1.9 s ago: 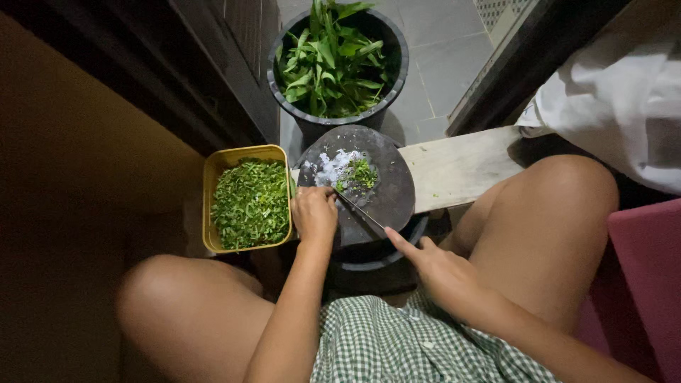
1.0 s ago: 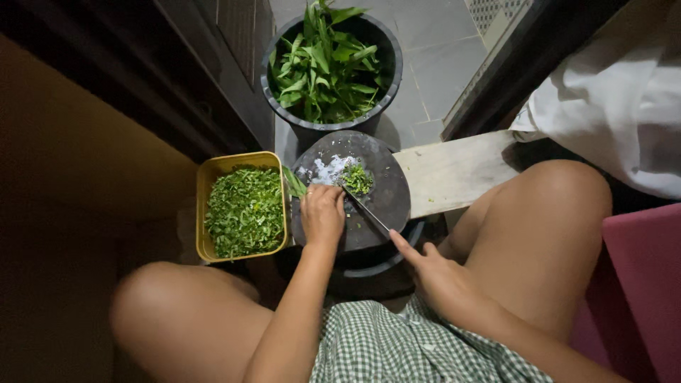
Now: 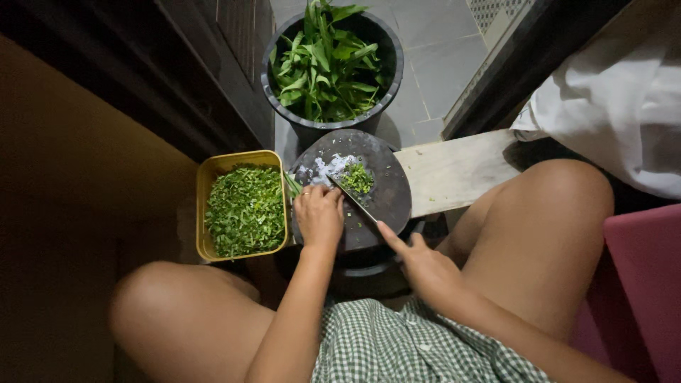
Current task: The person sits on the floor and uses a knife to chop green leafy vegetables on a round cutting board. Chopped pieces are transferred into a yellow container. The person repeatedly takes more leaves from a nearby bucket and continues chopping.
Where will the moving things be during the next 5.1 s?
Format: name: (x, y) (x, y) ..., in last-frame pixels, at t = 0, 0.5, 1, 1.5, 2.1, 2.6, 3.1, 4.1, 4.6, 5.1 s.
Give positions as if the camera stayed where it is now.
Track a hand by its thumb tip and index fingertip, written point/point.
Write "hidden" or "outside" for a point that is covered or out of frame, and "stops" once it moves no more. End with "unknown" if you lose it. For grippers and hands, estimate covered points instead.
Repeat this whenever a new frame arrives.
kitchen knife with red and grey handle: (361, 207) (368, 219) (377, 218) (346, 201) (361, 214) (385, 227) (356, 213) (358, 210) (371, 220) (377, 223)
right hand: (412, 266)/(383, 223) (430, 277)/(389, 234) (423, 279)/(400, 230) (396, 257)/(367, 216) (412, 269)/(381, 225) (439, 288)/(410, 239) (406, 272)/(377, 225) (412, 265)/(382, 224) (421, 278)/(393, 231) (427, 283)/(399, 234)

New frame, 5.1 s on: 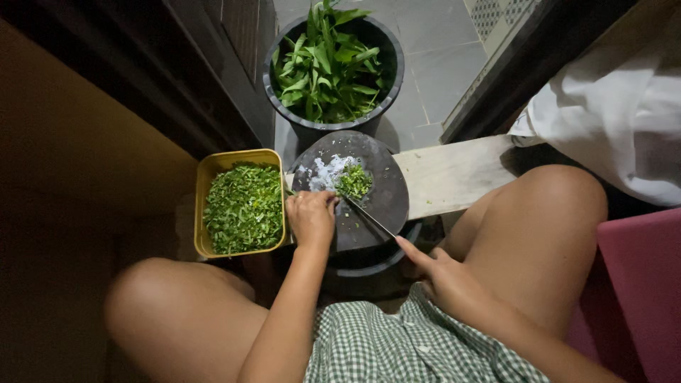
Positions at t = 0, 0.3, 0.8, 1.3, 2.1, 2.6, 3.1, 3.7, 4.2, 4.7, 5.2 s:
kitchen knife with red and grey handle: (378, 223) (369, 220) (383, 227) (356, 213) (356, 217) (370, 229) (383, 235) (364, 219) (362, 222) (378, 229) (362, 216)
bunch of leafy green stalks: (292, 194) (291, 195) (335, 198) (318, 193) (291, 204) (337, 202) (336, 202) (333, 200) (334, 201) (335, 202) hidden
right hand: (426, 284)/(400, 234) (431, 276)/(390, 232) (432, 290)/(408, 240) (408, 268)/(378, 226) (411, 272)/(377, 230) (424, 287)/(389, 240) (437, 292)/(407, 245) (412, 275)/(385, 231) (416, 273)/(384, 234) (429, 288)/(401, 240) (401, 267)/(379, 221)

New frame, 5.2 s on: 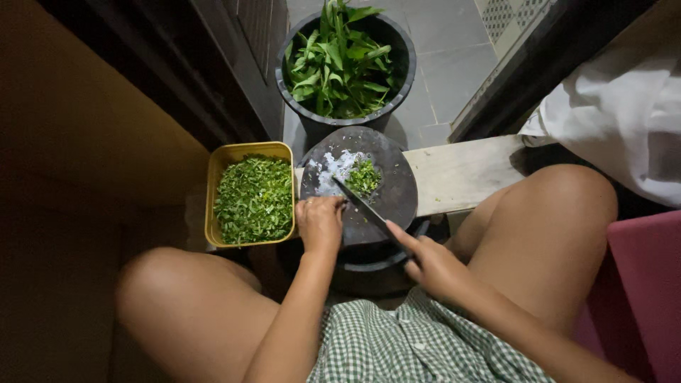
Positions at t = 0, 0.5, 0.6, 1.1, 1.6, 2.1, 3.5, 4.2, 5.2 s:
kitchen knife with red and grey handle: (370, 213) (364, 218) (359, 213) (372, 223) (370, 211) (358, 207) (358, 207) (360, 209) (374, 226)
right hand: (408, 265)/(388, 218) (426, 276)/(387, 234) (408, 271)/(382, 226) (425, 280)/(394, 236) (418, 272)/(395, 225) (395, 260)/(376, 215) (399, 263)/(377, 217) (399, 263)/(377, 218) (421, 284)/(395, 238)

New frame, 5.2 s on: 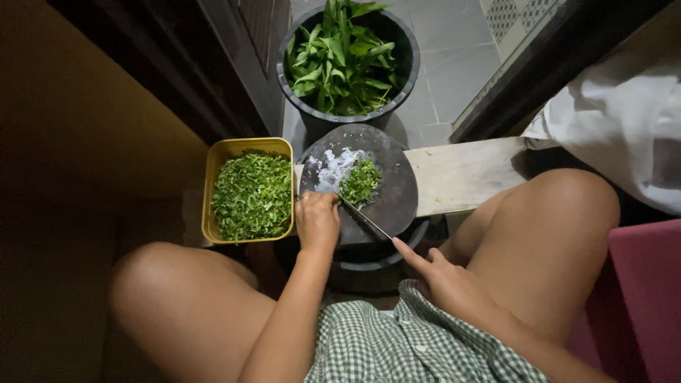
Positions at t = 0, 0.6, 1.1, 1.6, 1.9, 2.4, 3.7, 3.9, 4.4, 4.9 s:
kitchen knife with red and grey handle: (375, 226) (375, 225) (369, 209) (361, 207) (372, 223) (369, 209) (366, 215) (363, 220) (367, 224) (363, 220)
right hand: (421, 284)/(395, 238) (425, 284)/(398, 238) (415, 272)/(394, 224) (398, 264)/(377, 216) (418, 285)/(394, 235) (414, 269)/(392, 221) (415, 277)/(390, 230) (410, 279)/(386, 232) (415, 285)/(390, 237) (412, 278)/(385, 231)

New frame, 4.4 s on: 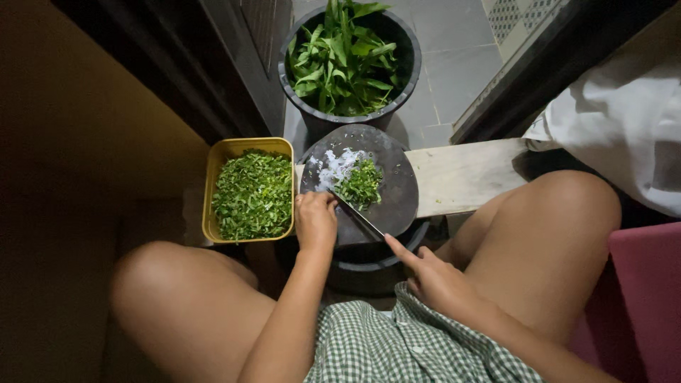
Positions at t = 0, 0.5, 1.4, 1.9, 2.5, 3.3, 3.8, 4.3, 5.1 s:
kitchen knife with red and grey handle: (367, 223) (363, 219) (356, 213) (359, 217) (353, 213) (397, 194) (378, 209) (359, 194) (371, 202)
left hand: (333, 203)/(331, 200) (330, 203)/(326, 199) (328, 203)/(330, 199) (332, 202)/(331, 201) (329, 202)/(328, 200) (348, 187)/(341, 177) (349, 187)/(343, 174) (347, 195)/(346, 189) (339, 199)/(337, 188)
right hand: (415, 284)/(390, 236) (412, 276)/(385, 230) (396, 266)/(375, 219) (403, 274)/(382, 229) (393, 263)/(374, 220) (421, 249)/(416, 203) (414, 268)/(399, 219) (392, 254)/(379, 207) (404, 260)/(389, 212)

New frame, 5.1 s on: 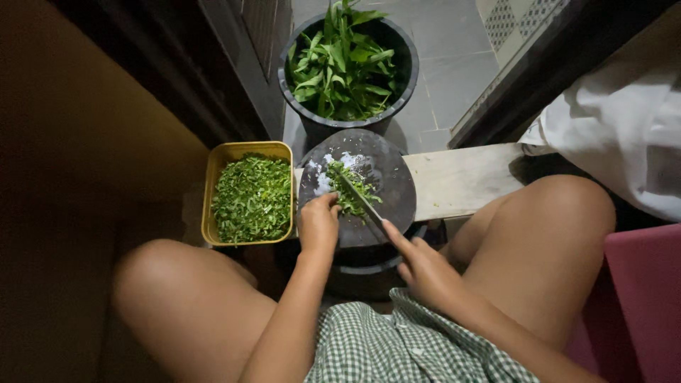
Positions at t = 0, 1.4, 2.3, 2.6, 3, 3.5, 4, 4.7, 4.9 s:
kitchen knife with red and grey handle: (369, 209) (382, 220) (366, 209) (372, 197) (363, 200) (384, 189) (357, 205) (274, 193) (282, 207)
small pile of chopped greens: (351, 190) (348, 188) (356, 190) (351, 184) (356, 187) (351, 187) (335, 180) (251, 169) hidden
left hand: (338, 205)/(335, 194) (342, 201)/(339, 185) (341, 199)/(342, 184) (344, 192)/(337, 170) (346, 188)/(346, 178) (357, 208)/(323, 172) (342, 184)/(319, 165) (241, 164)/(242, 162) (263, 172)/(254, 160)
right hand: (403, 267)/(387, 219) (422, 283)/(405, 236) (403, 272)/(384, 226) (408, 262)/(394, 215) (394, 261)/(382, 214) (403, 242)/(405, 204) (370, 258)/(369, 220) (295, 228)/(288, 188) (297, 226)/(290, 193)

